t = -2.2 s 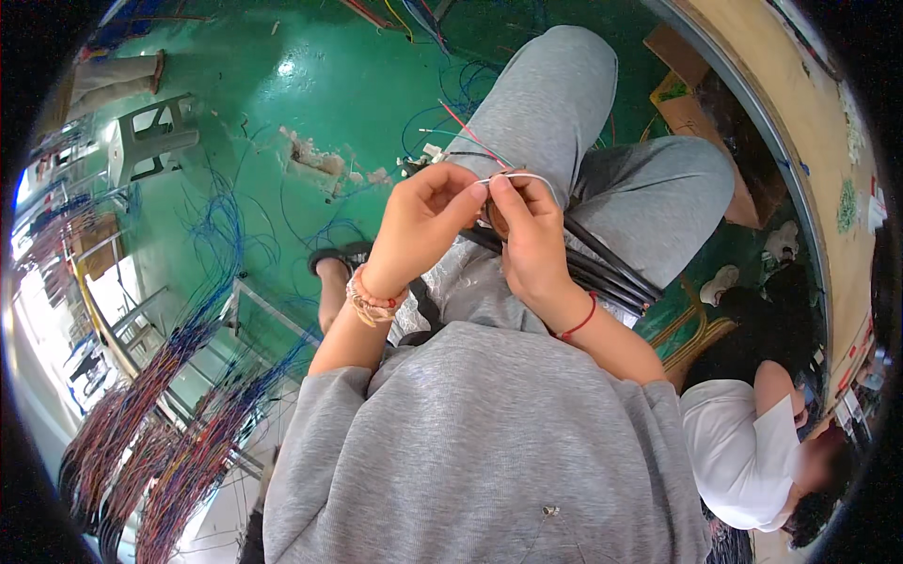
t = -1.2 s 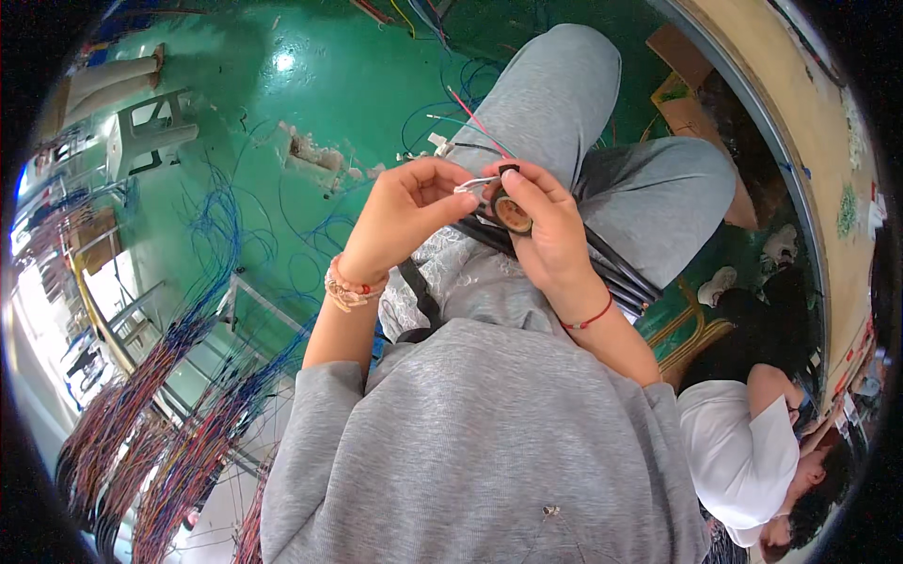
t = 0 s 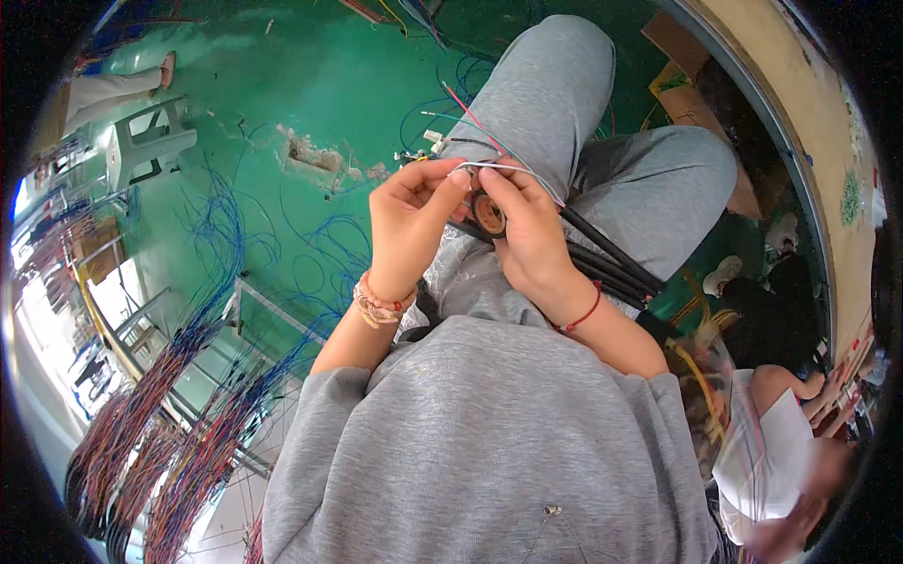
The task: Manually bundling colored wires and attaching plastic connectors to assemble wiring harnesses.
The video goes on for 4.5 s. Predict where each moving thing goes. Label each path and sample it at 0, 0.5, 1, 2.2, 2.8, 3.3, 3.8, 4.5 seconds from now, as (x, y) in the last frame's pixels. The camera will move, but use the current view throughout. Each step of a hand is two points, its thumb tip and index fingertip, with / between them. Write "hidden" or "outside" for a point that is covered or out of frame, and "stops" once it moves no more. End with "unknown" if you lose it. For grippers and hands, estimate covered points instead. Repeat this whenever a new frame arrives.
black electrical tape roll: (488, 214) (498, 210) (497, 220) (519, 191) (488, 195) (497, 205) (547, 190) (506, 217)
black-sleeved harness with colored wires: (553, 200) (555, 197) (560, 202) (588, 239) (515, 172) (508, 174) (509, 178) (521, 176)
left hand: (460, 176)/(462, 164) (472, 180)/(471, 168) (466, 173)/(463, 168) (457, 183)/(458, 176) (464, 167)/(461, 158) (487, 168)/(494, 170) (492, 161)/(506, 157) (501, 172)/(504, 169)
right hand: (489, 173)/(476, 172) (506, 170)/(487, 169) (496, 194)/(488, 192) (517, 177)/(504, 174) (510, 205)/(498, 175) (524, 198)/(507, 183) (546, 171)/(536, 167) (532, 210)/(521, 186)

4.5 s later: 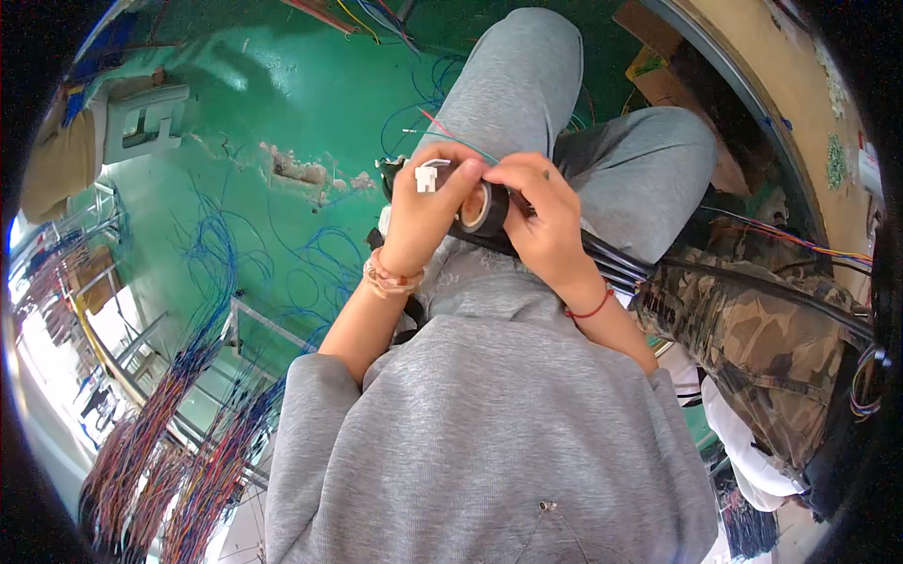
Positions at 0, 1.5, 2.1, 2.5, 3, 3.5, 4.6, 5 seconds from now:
black electrical tape roll: (483, 207) (516, 176) (552, 175) (493, 190) (563, 162) hidden hidden (786, 56)
black-sleeved harness with colored wires: (494, 166) (505, 217) (541, 207) (544, 202) (542, 202) (550, 193) (510, 203) (501, 206)
left hand: (474, 164)/(478, 161) (501, 171)/(507, 167) (479, 150)/(487, 150) (486, 150)/(495, 146) (520, 157)/(519, 151) (554, 171)/(555, 173) (474, 164)/(480, 177) (426, 184)/(426, 198)
right hand: (508, 199)/(494, 174) (527, 185)/(531, 162) (541, 176)/(543, 161) (537, 194)/(536, 159) (550, 171)/(557, 154) (556, 181)/(559, 138) unknown

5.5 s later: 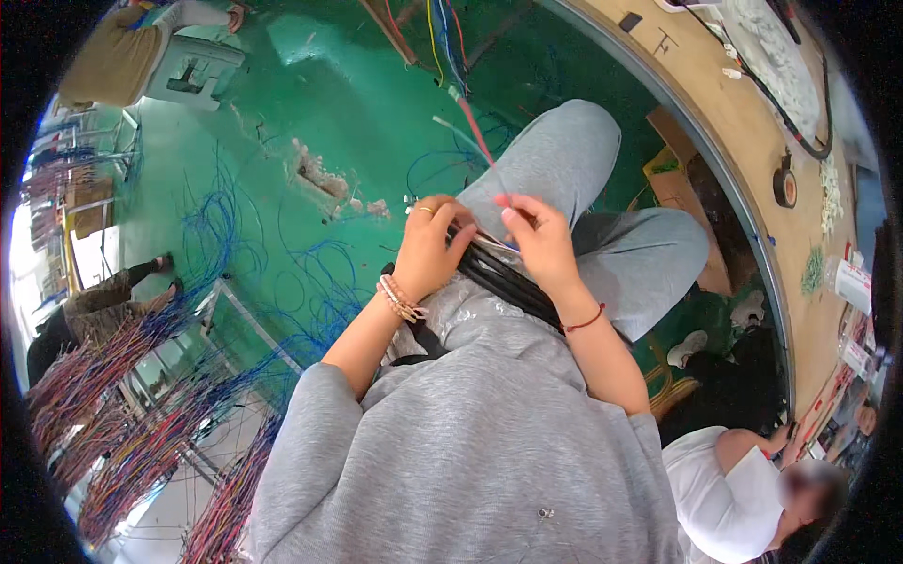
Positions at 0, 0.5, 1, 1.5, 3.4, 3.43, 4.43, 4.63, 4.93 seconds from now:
black-sleeved harness with colored wires: (505, 250) (495, 234) (499, 240) (490, 237) (493, 231) (492, 228) (505, 239) stops
small white plastic connector: hidden hidden hidden hidden hidden hidden (469, 180) (463, 164) (491, 172)
left hand: (469, 225)/(468, 212) (457, 152)/(472, 166) (483, 170)/(499, 177) (465, 149)/(501, 155) (467, 182)/(474, 170) (469, 187)/(476, 172) (452, 157)/(465, 158) (446, 157)/(467, 151) (484, 181)/(483, 166)
right hand: (502, 216)/(498, 197) (702, 90)/(696, 77) (740, 34)/(742, 32) (760, 41)/(764, 41) (513, 194)/(492, 143) (507, 193)/(493, 140) (492, 183)/(491, 166) (515, 167)/(512, 166) (507, 172)/(502, 168)

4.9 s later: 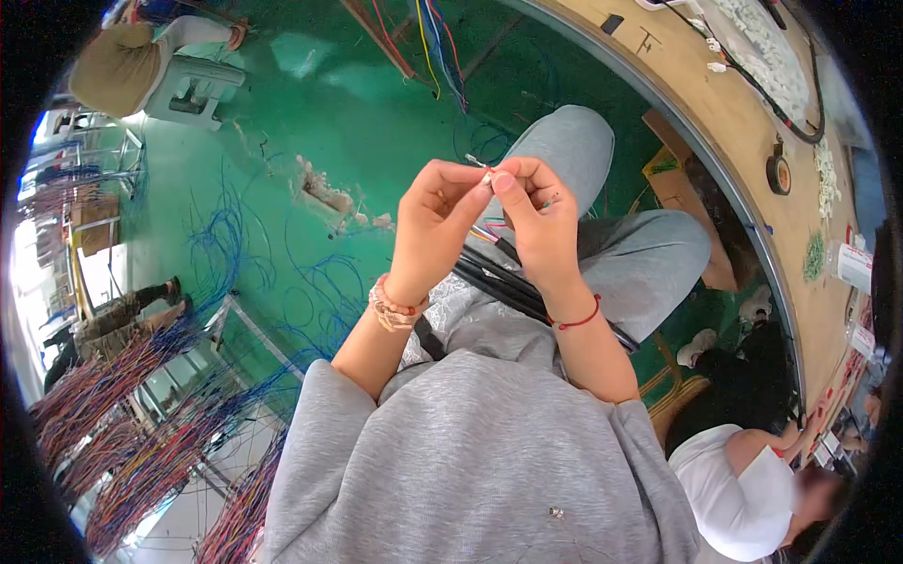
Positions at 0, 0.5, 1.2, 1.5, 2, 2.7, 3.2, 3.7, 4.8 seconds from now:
black-sleeved harness with colored wires: (502, 245) (500, 245) (505, 244) (512, 246) (506, 245) (509, 246) (508, 248) (509, 241) (549, 259)
small white plastic connector: (487, 179) (458, 165) (463, 176) (480, 183) (480, 188) (478, 184) (476, 182) (470, 195) (522, 233)
left hand: (480, 188)/(479, 174) (447, 171)/(457, 151) (455, 181)/(454, 162) (474, 191)/(473, 173) (471, 188)/(473, 177) (479, 183)/(480, 176) (462, 175)/(476, 165) (466, 191)/(475, 183) (511, 212)/(526, 220)
right hand: (501, 178)/(497, 175) (508, 183)/(496, 195) (503, 193)/(502, 201) (513, 190)/(511, 197) (510, 188)/(495, 199) (500, 198)/(505, 189) (506, 193)/(508, 189) (508, 204)/(513, 203) (764, 168)/(802, 177)

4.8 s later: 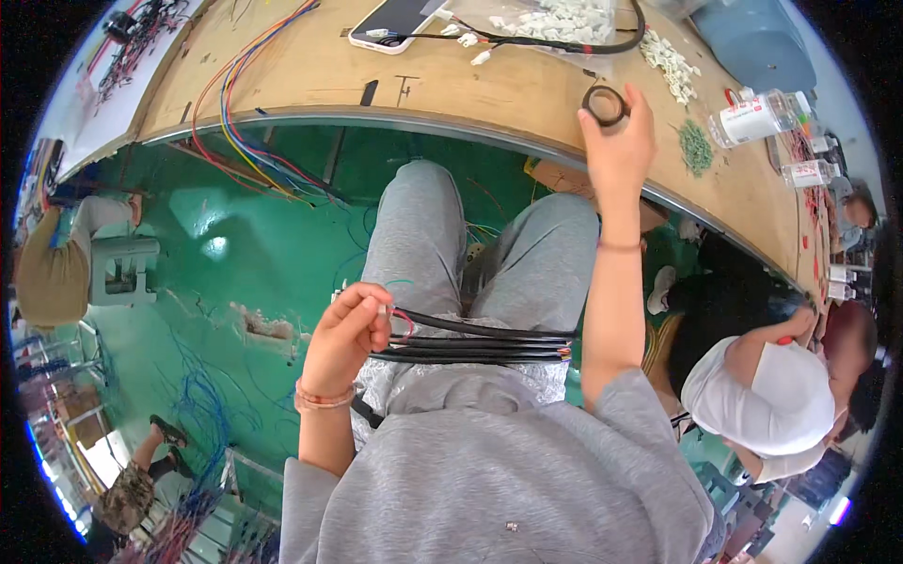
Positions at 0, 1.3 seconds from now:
black electrical tape roll: (605, 107) (399, 308)
left hand: (367, 297)/(381, 297) (357, 302)/(365, 289)
right hand: (579, 112)/(623, 89) (409, 305)/(402, 304)

